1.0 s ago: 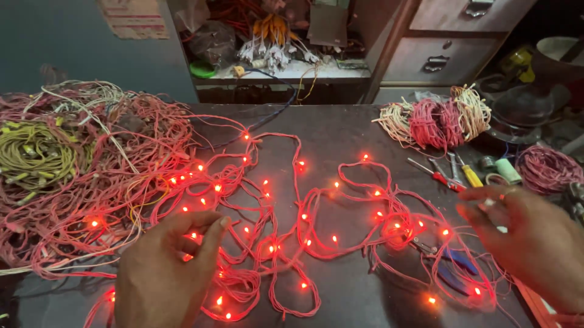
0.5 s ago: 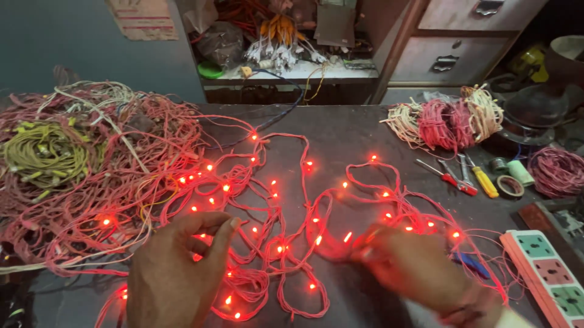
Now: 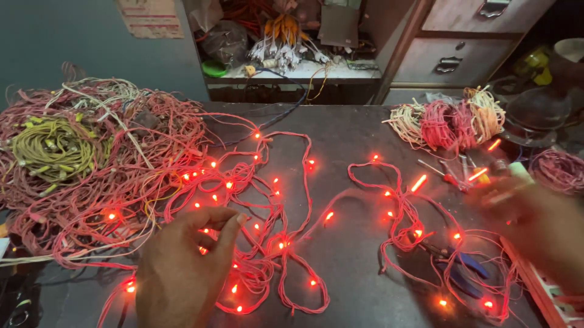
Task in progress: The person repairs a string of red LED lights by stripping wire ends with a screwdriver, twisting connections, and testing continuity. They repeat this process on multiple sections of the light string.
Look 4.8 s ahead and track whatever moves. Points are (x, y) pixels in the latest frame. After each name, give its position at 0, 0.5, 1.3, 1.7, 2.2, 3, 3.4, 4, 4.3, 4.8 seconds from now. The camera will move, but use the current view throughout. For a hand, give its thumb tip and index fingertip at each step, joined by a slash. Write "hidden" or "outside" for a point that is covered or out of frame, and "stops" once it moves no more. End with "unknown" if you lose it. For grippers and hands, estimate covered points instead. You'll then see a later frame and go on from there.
string of red LED lights: (306, 228) (301, 225) (325, 223) (325, 225) (317, 212) (322, 225) (323, 228) (323, 222) (326, 223) (324, 218)
left hand: (243, 215)/(231, 212) (242, 220)/(231, 215) (309, 256)/(307, 236) (327, 265)/(327, 250) (86, 207)/(73, 206) (213, 225)/(202, 209) (276, 261)/(259, 250) (242, 259)/(228, 229) (189, 238)/(164, 213) (65, 231)/(40, 227)
right hand: (467, 211)/(463, 195) (330, 260)/(307, 233) (445, 225)/(439, 210) (441, 225)/(437, 213) (441, 219)/(442, 204) (470, 225)/(464, 212) (349, 307)/(339, 290) (407, 252)/(390, 243) (434, 258)/(417, 255) (438, 251)/(431, 238)

